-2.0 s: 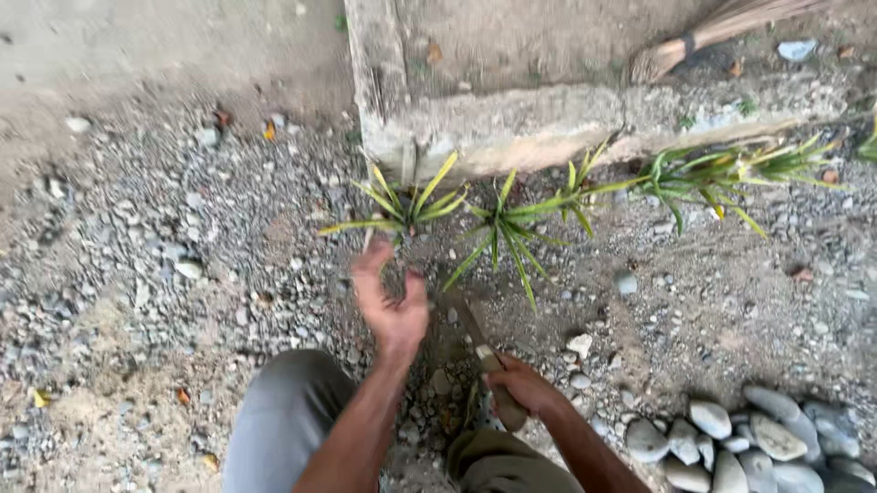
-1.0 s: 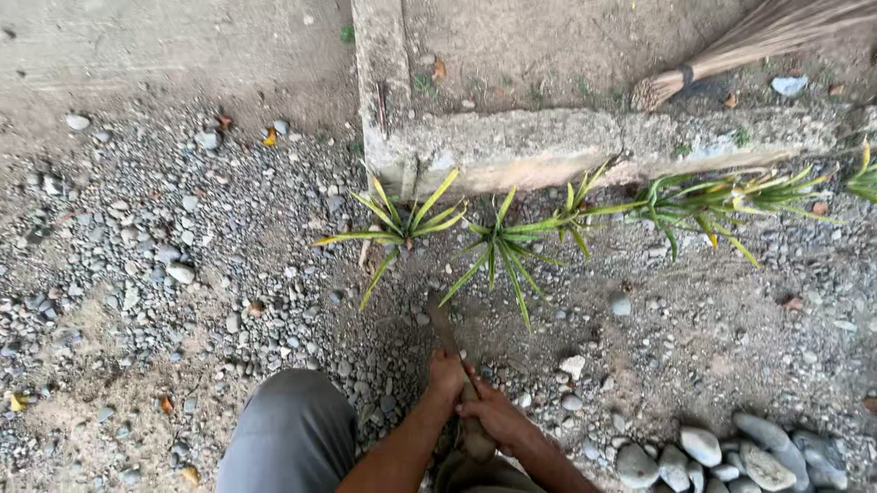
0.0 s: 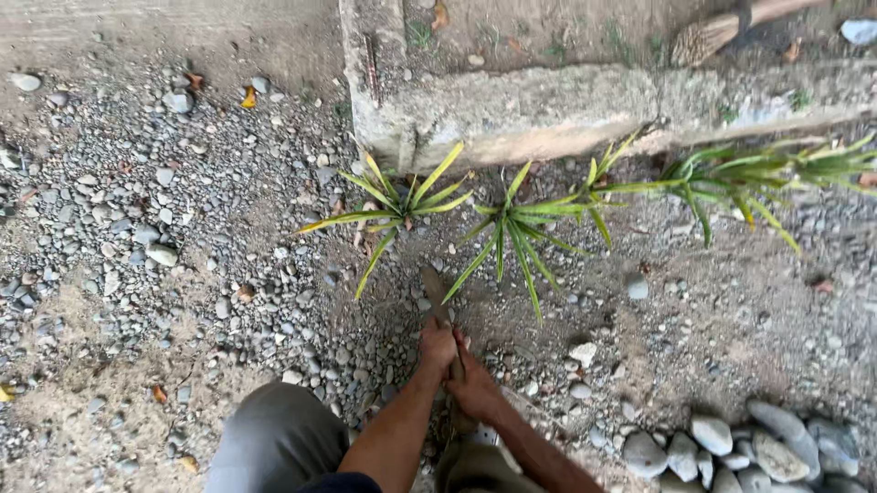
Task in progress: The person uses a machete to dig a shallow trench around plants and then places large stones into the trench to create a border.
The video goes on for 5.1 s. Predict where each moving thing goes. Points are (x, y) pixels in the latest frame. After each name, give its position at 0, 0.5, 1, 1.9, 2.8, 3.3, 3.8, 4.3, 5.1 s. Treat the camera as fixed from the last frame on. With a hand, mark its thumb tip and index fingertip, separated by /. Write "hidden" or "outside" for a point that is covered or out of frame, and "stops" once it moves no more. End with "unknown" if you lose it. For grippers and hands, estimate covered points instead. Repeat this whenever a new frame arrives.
machete with wooden handle: (451, 345) (472, 369) (459, 349) (466, 353) (460, 351) (470, 359) (454, 343) (486, 357) (477, 353)
left hand: (447, 318)/(450, 318) (468, 334)/(466, 335) (460, 324)/(457, 321) (466, 320)/(460, 318) (466, 332)/(448, 327) (465, 331)/(450, 320) (456, 318)/(452, 315) (482, 329)/(472, 324) (477, 322)/(465, 315)
right hand: (445, 380)/(456, 329) (475, 407)/(481, 352) (458, 387)/(472, 341) (463, 381)/(482, 340) (458, 384)/(471, 351) (470, 393)/(475, 351) (448, 378)/(472, 339) (486, 393)/(493, 350) (480, 388)/(491, 346)

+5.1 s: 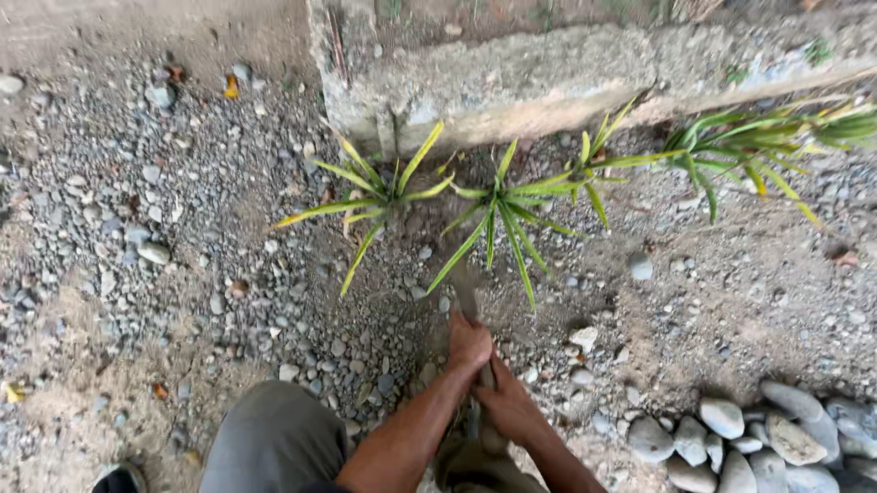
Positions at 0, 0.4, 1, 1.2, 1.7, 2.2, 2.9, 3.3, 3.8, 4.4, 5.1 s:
machete with wooden handle: (477, 349) (450, 353) (472, 355) (473, 367) (464, 362) (469, 361) (476, 356) (466, 345) (466, 354) (450, 342) (455, 339)
left hand: (478, 316)/(466, 309) (455, 329)/(451, 333) (472, 316)/(454, 304) (479, 341)/(473, 338) (475, 342)/(473, 349) (478, 336)/(468, 336) (490, 330)/(487, 337) (474, 320)/(467, 323) (474, 322)/(469, 330) (471, 311)/(467, 321) (473, 308)/(474, 317)
right hand: (477, 388)/(490, 343) (451, 387)/(451, 364) (466, 389)/(477, 347) (474, 405)/(480, 367) (466, 400)/(477, 365) (472, 394)/(471, 380) (472, 391)/(478, 363) (459, 369)/(469, 346) (462, 388)/(477, 347) (455, 352)/(449, 330) (459, 355)/(451, 332)

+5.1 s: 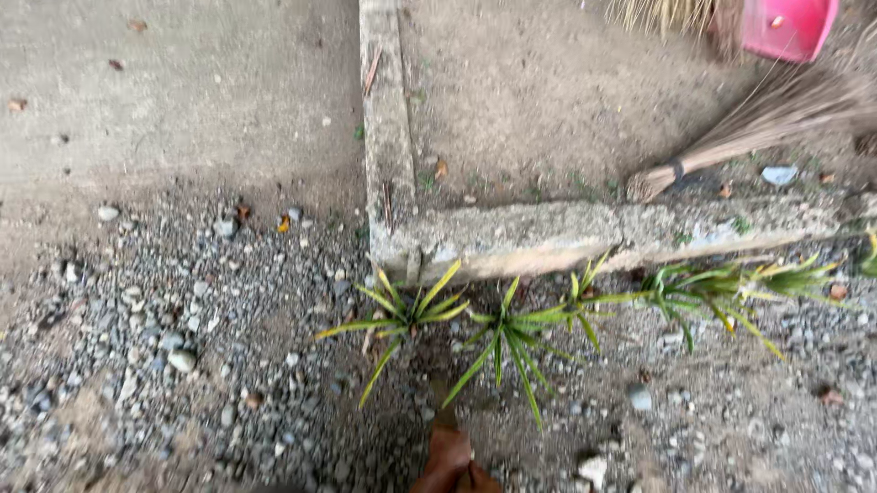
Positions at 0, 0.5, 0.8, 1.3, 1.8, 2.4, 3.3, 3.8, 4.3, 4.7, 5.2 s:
machete with wooden handle: (451, 452) (438, 452) (438, 448) (440, 429) (432, 438) (430, 441) (426, 452) (426, 454) (429, 454) (428, 460) (445, 460)
left hand: (468, 422)/(468, 432) (457, 429)/(456, 438) (450, 417)/(448, 422) (442, 411)/(437, 404) (439, 421)/(433, 429) (441, 424)/(435, 431) (437, 430)/(431, 437) (442, 434)/(439, 432) (438, 435)/(431, 437) (437, 432)/(431, 436) (446, 426)/(444, 435)
right hand: (455, 465)/(447, 443) (431, 475)/(431, 467) (433, 473)/(442, 455) (444, 465)/(447, 432) (428, 466)/(429, 448) (424, 472)/(429, 447) (420, 478)/(426, 456) (420, 484)/(428, 453) (428, 484)/(433, 452) (419, 472)/(425, 456) (441, 481)/(439, 458)

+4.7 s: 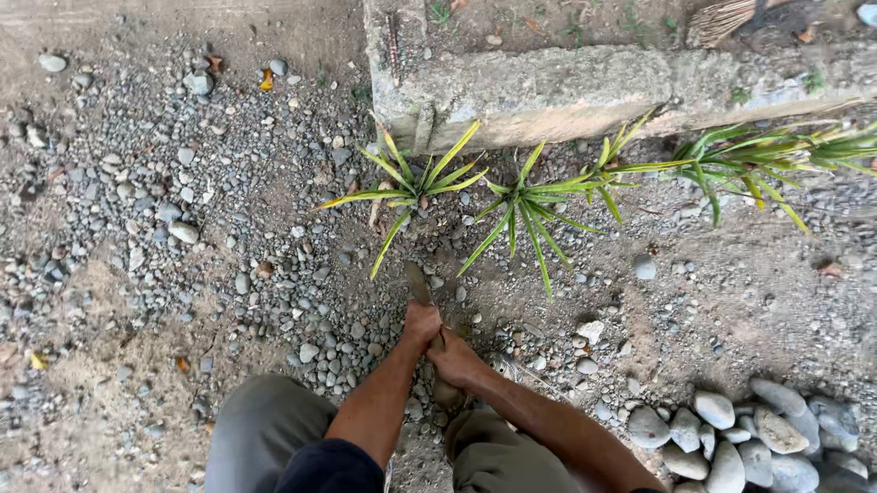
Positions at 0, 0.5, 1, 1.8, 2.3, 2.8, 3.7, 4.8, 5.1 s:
machete with wooden handle: (432, 333) (449, 333) (448, 312) (488, 331) (494, 327) (487, 321) (479, 331) (474, 326) (476, 339)
left hand: (440, 307)/(434, 310) (449, 301)/(447, 309) (456, 295)/(455, 298) (492, 317)/(484, 324) (499, 292)/(493, 296) (486, 301)/(482, 303) (483, 310)/(476, 318) (480, 303)/(478, 312) (484, 316)/(480, 323)
right hand: (425, 346)/(430, 331) (447, 356)/(444, 334) (447, 336)/(460, 306) (490, 342)/(494, 327) (495, 357)/(510, 322) (488, 333)/(488, 323) (480, 347)/(477, 330) (477, 344)/(477, 327) (483, 359)/(479, 339)

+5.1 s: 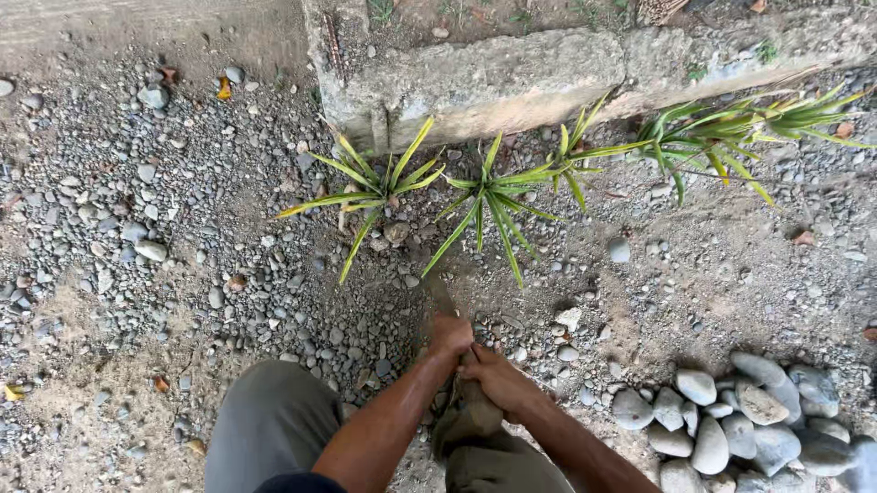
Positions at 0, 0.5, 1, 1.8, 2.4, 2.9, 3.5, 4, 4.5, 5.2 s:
machete with wooden handle: (459, 346) (463, 348) (468, 348) (469, 346) (476, 341) (467, 345) (455, 325) (427, 320) (449, 321) (448, 330)
left hand: (469, 322)/(465, 329) (470, 318)/(466, 329) (473, 320)/(470, 329) (473, 312)/(474, 325) (475, 310)/(478, 318) (473, 318)/(470, 327) (464, 304)/(460, 306) (437, 294)/(434, 288) (455, 296)/(448, 293) (454, 309)/(449, 310)
right hand: (462, 368)/(461, 347) (459, 371)/(459, 354) (474, 364)/(471, 352) (470, 369)/(484, 348) (482, 360)/(494, 337) (471, 373)/(479, 350) (462, 344)/(465, 319) (423, 336)/(436, 314) (447, 345)/(464, 314) (448, 351)/(447, 332)

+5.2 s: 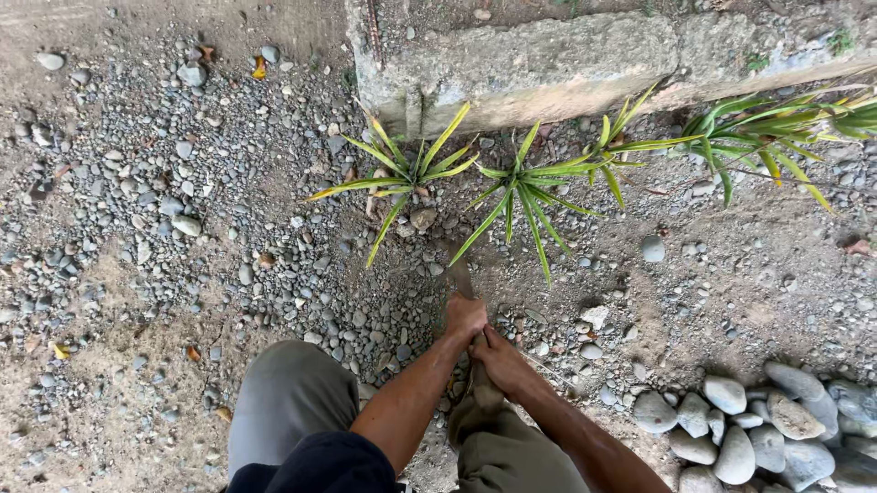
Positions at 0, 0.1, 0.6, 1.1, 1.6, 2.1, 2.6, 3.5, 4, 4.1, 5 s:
machete with wooden handle: (471, 323) (466, 319) (476, 301) (447, 321) (473, 322) (447, 296) (433, 307) (449, 308) (458, 316) (448, 311) (453, 286)
small brown stone: (422, 219) (422, 219) (422, 219) (422, 219) (437, 245) (428, 197) (429, 228) (393, 202) (321, 208) stops
left hand: (478, 302)/(472, 303) (474, 300)/(465, 302) (481, 273)/(478, 278) (455, 295)/(452, 302) (477, 296)/(470, 295) (452, 284)/(447, 286) (449, 301)/(443, 304) (454, 295)/(454, 297) (457, 298)/(456, 301) (451, 294)/(449, 298) (457, 268)/(446, 267)
right hand: (472, 345)/(470, 325) (466, 341)/(464, 323) (471, 327)/(490, 297) (445, 334)/(448, 319) (471, 349)/(483, 316) (447, 335)/(449, 304) (434, 332)/(432, 317) (457, 346)/(466, 311) (464, 346)/(467, 315) (453, 334)/(450, 317) (456, 322)/(459, 298)

